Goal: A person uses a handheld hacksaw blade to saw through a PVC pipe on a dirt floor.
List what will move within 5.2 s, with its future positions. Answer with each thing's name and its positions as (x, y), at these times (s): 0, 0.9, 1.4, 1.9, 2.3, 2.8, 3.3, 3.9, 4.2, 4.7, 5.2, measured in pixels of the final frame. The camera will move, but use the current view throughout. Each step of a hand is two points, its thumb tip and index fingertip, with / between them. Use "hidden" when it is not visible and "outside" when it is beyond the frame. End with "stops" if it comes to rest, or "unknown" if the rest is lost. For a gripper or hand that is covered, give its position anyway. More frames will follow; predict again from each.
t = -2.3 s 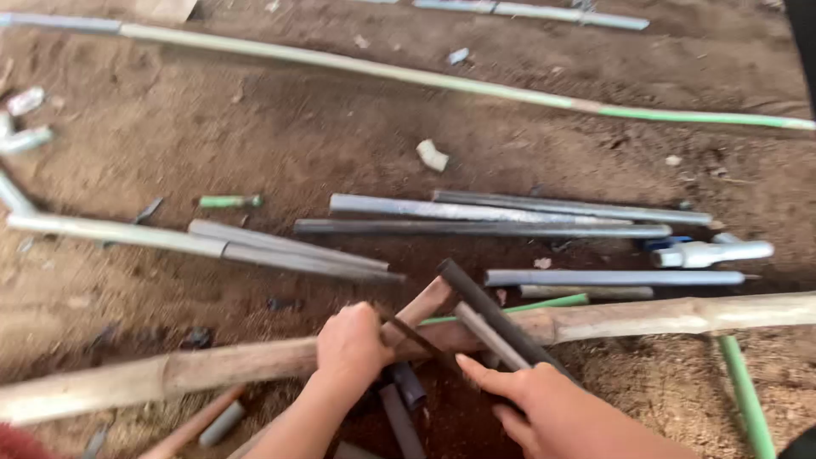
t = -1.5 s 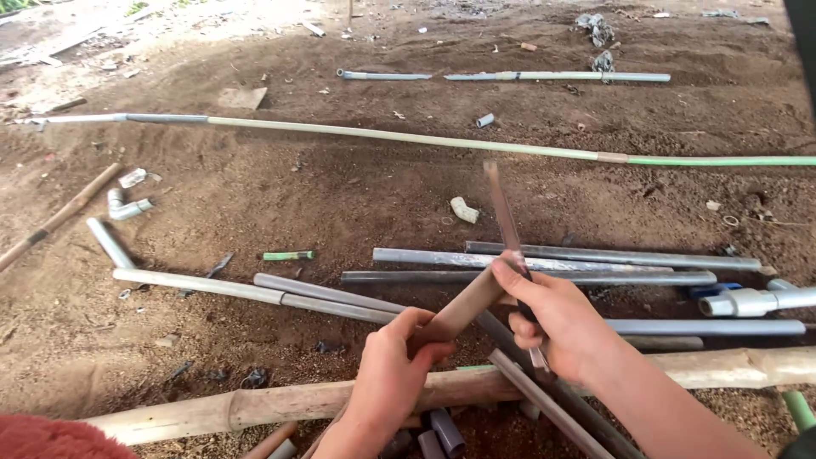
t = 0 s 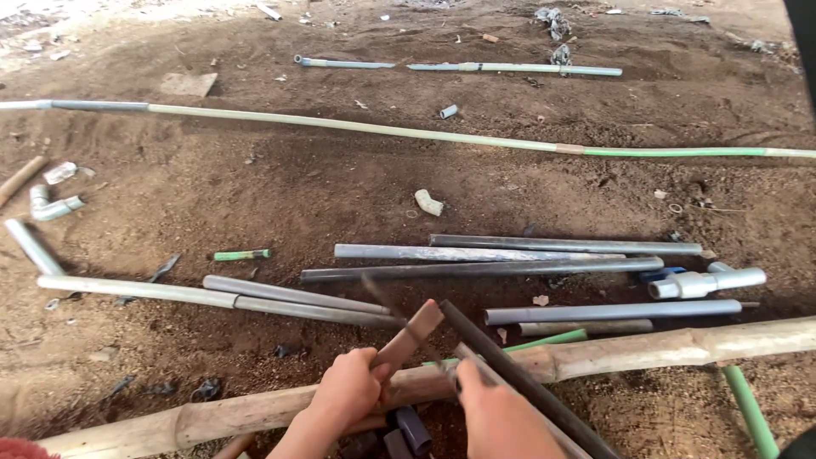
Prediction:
hacksaw blade: (408, 328) (420, 368) (418, 373) (418, 381) (428, 380) (428, 390) (434, 391) (437, 391) (435, 393) (429, 386) (423, 383)
flattened brown PVC pipe: (386, 361) (397, 360) (400, 367) (400, 371) (404, 377) (400, 377) (403, 374) stops
left hand: (383, 368)/(385, 383) (394, 369)/(379, 365) (400, 379)/(383, 369) (400, 377)/(393, 382) (407, 401)/(385, 362) (394, 398)/(384, 399) stops
right hand: (471, 410)/(463, 397) (483, 450)/(483, 433) (483, 452)/(482, 438) outside/(476, 437) (478, 444)/(484, 435) (475, 448)/(492, 448) (485, 448)/(500, 453) (488, 451)/(507, 455) (484, 455)/(506, 457) (475, 442)/(492, 448) (516, 444)/(467, 420)

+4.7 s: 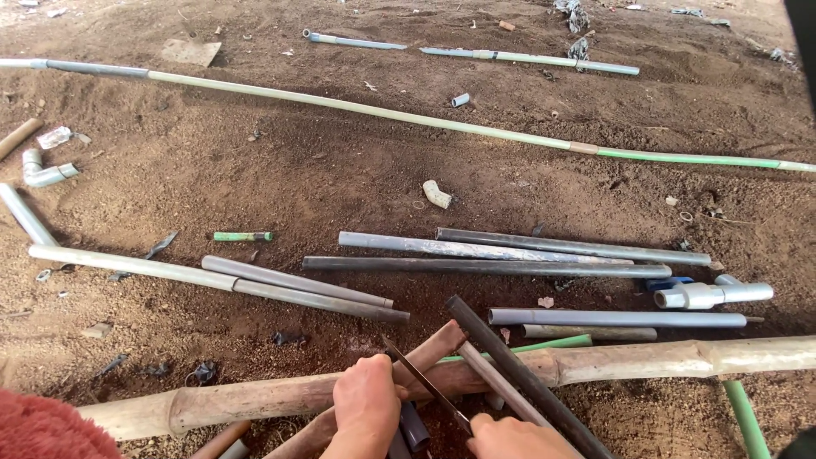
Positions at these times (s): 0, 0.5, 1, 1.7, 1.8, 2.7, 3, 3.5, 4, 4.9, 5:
hacksaw blade: (427, 384) (421, 380) (414, 374) (410, 368) (409, 368) (405, 360) (404, 357) (400, 352) (404, 360) (406, 369) (407, 366)
left hand: (391, 388)/(385, 391) (395, 391)/(383, 389) (391, 394)/(386, 389) (391, 389)/(381, 379) (393, 392)/(382, 382) (399, 396)/(387, 383) (397, 394)/(389, 378) (384, 365)/(382, 367) (380, 371)/(381, 376) stops
right hand: (472, 443)/(488, 450) (512, 446)/(463, 419) (484, 444)/(448, 399) (482, 442)/(446, 401) (471, 445)/(445, 401) (475, 440)/(444, 388) (470, 440)/(441, 388) (461, 439)/(436, 379) (481, 456)/(442, 389) (480, 456)/(440, 403) (481, 449)/(439, 396)

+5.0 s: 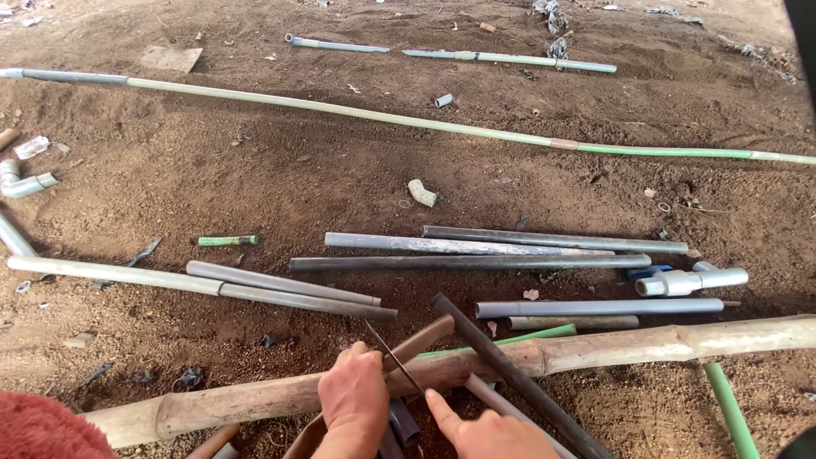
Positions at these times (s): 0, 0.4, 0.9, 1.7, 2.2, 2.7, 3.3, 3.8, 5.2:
hacksaw blade: (398, 362) (394, 353) (394, 354) (394, 357) (390, 347) (389, 357) (382, 370) (372, 358) (394, 380)
left hand: (375, 367)/(373, 373) (381, 367)/(376, 374) (381, 365)/(378, 374) (377, 369)/(375, 375) (386, 370)/(380, 376) (358, 371)/(353, 372) (360, 387)/(357, 392) (354, 384)/(350, 390) (365, 384)/(357, 388)

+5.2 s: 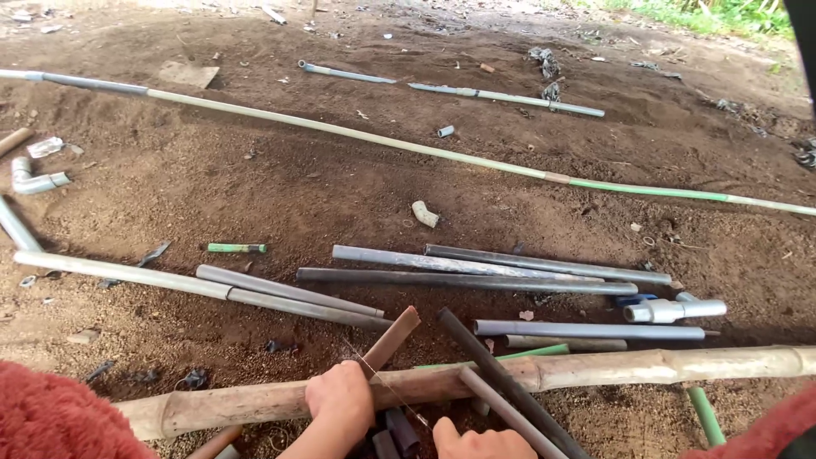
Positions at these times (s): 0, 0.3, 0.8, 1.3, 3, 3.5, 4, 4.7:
hacksaw blade: (386, 384) (391, 385) (365, 360) (372, 368) hidden hidden (388, 374) (362, 359)
right hand: (458, 448)/(461, 447) (462, 446)/(462, 445) (429, 425)/(430, 417) (422, 431)/(428, 422) unknown

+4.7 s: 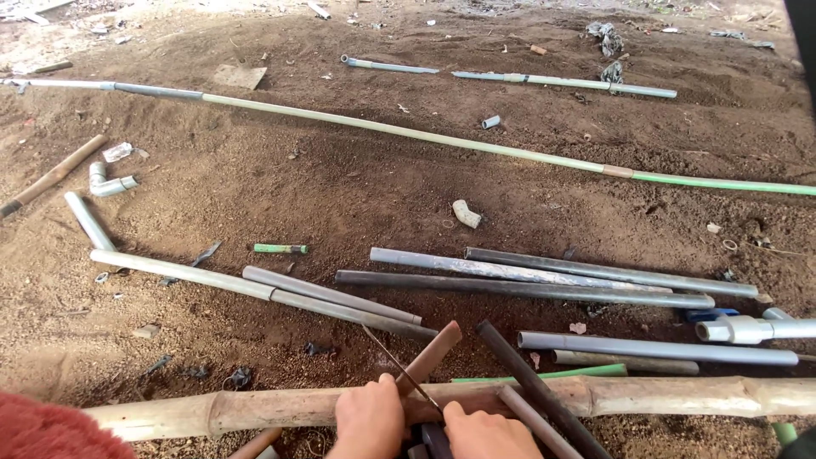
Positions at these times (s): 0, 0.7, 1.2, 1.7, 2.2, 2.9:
hacksaw blade: (403, 370) (393, 357) (397, 360) (401, 369) (395, 343) (408, 375)
flattened brown PVC pipe: (405, 380) (382, 362) (390, 354) (398, 360) (382, 355) (388, 351)
left hand: (394, 402)/(384, 405) (368, 360)/(380, 388) (366, 342)/(381, 380) (388, 373)/(376, 389) (348, 348)/(362, 379) (352, 345)/(369, 380)
right hand: (451, 433)/(460, 435) (454, 439)/(449, 404) (450, 436)/(443, 384) (447, 432)/(446, 422) (442, 439)/(454, 402) (449, 441)/(462, 420)

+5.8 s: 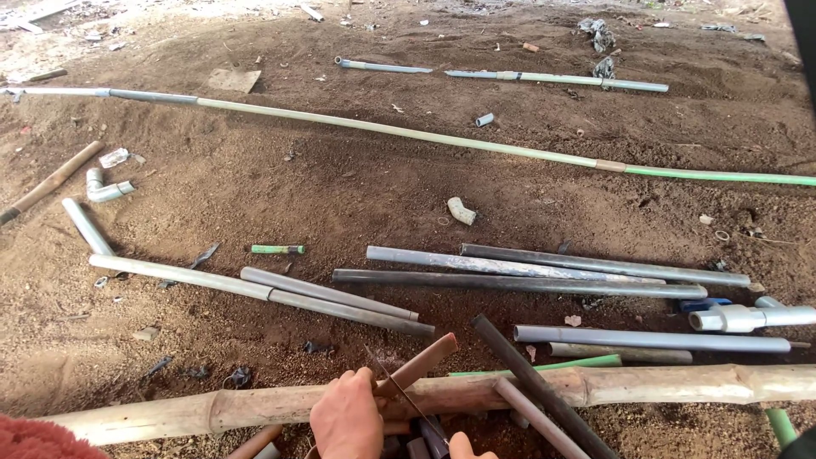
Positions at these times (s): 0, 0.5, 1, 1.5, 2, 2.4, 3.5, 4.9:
left hand: (373, 402)/(369, 396) (379, 406)/(374, 402) (386, 405)/(377, 396) (384, 400)/(373, 401) (386, 393)/(379, 395) (388, 391)/(382, 393) (376, 394)/(372, 398) (380, 395)/(371, 397)

